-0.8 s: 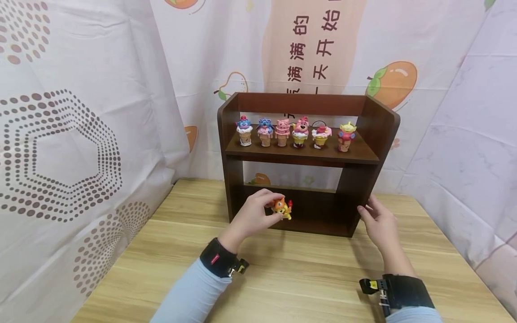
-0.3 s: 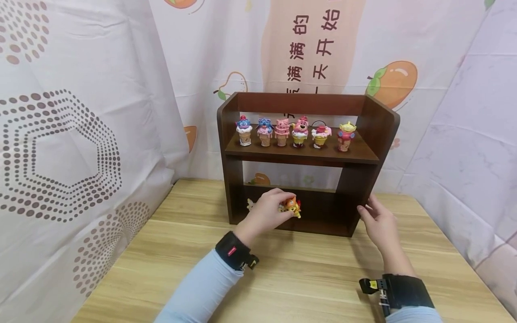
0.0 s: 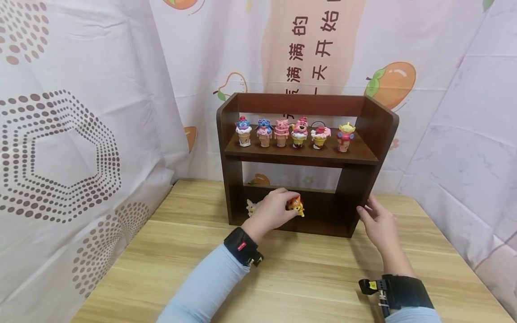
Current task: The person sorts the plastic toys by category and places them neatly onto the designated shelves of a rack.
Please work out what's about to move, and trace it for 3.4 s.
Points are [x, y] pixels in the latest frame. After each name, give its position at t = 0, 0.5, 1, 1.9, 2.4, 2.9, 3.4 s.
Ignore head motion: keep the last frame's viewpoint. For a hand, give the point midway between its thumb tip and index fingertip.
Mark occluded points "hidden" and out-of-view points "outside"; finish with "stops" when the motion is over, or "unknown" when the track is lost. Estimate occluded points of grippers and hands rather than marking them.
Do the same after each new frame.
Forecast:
orange and yellow toy figurine: [296, 206] [302, 206] [306, 209] [310, 213] stops
left hand: [304, 205] [309, 204] [313, 208] [315, 213] [317, 213] [318, 212] [317, 205]

